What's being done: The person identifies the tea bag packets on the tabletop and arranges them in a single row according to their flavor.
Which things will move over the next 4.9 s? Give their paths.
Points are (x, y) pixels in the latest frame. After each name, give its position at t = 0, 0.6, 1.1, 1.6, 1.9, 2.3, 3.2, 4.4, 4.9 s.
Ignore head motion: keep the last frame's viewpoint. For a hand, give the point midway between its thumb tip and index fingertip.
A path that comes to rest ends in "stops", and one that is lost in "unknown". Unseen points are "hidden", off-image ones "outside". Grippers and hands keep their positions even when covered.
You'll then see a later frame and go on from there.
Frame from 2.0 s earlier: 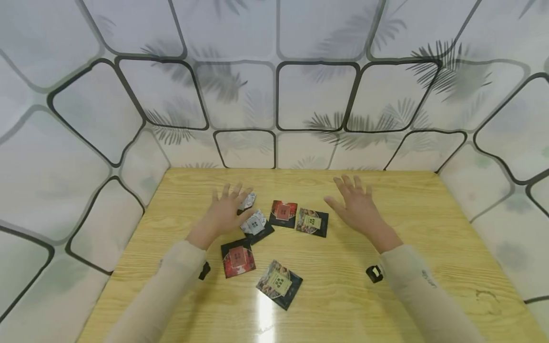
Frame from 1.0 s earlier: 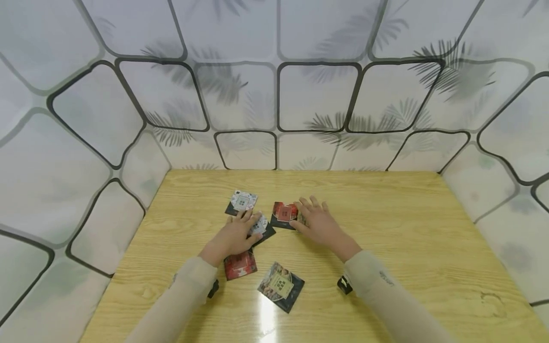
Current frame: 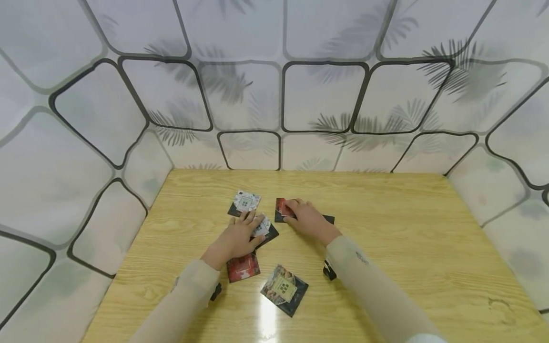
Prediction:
red and black tea packet: (287, 211) (290, 196) (291, 189) (299, 189) (316, 190) (329, 191) (347, 193) stops
right hand: (284, 209) (288, 193) (287, 188) (295, 187) (312, 188) (327, 189) (344, 191) stops

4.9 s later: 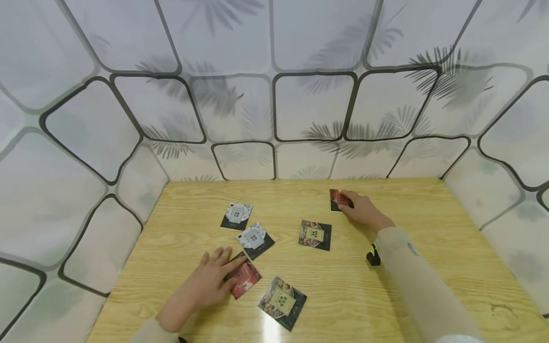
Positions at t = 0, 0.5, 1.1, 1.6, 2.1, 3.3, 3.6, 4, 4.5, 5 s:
red and black tea packet: (241, 276) (243, 279) (257, 279) (272, 269) (277, 265) (278, 242) (279, 236) (282, 227) (290, 217) (296, 210)
left hand: (241, 266) (240, 267) (259, 269) (272, 262) (280, 258) (286, 236) (288, 230) (290, 222) (297, 212) (303, 205)

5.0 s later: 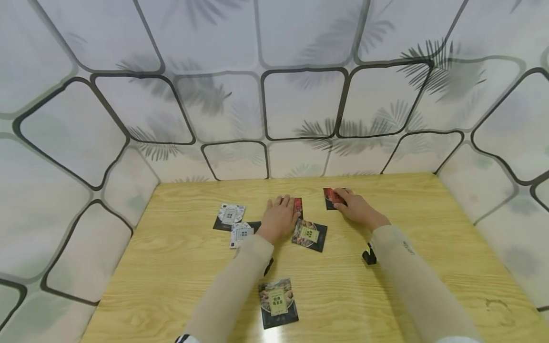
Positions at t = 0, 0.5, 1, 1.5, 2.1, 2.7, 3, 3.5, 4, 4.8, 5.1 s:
red and black tea packet: (290, 210) (296, 205) (302, 201) stops

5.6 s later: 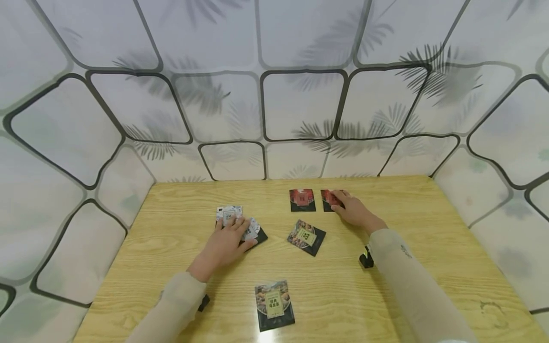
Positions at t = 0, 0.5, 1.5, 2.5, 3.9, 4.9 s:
white and black tea packet: (250, 234) (253, 231) (260, 224) (262, 217) (266, 204) (268, 201)
left hand: (253, 229) (255, 228) (265, 222) (267, 214) (271, 200) (268, 199)

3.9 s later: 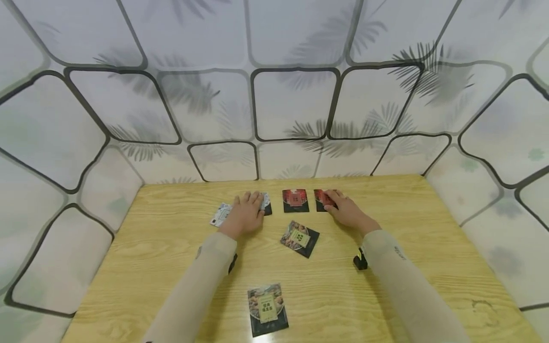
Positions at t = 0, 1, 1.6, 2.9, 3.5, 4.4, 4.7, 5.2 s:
left hand: (264, 201) (261, 200) (246, 207) (226, 216) (226, 216) (224, 216) (226, 212) unknown

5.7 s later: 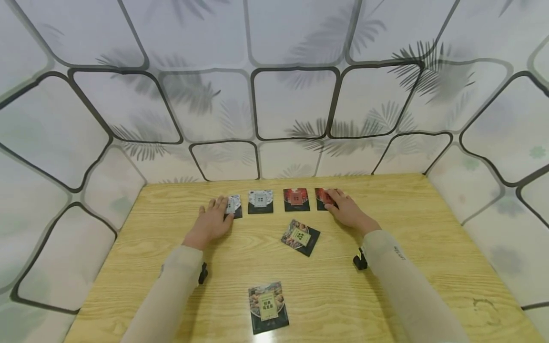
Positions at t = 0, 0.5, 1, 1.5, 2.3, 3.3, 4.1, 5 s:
yellow-label black tea packet: (300, 237) (300, 237) (300, 237) (300, 237) (300, 237) (299, 238) (293, 239) (273, 239)

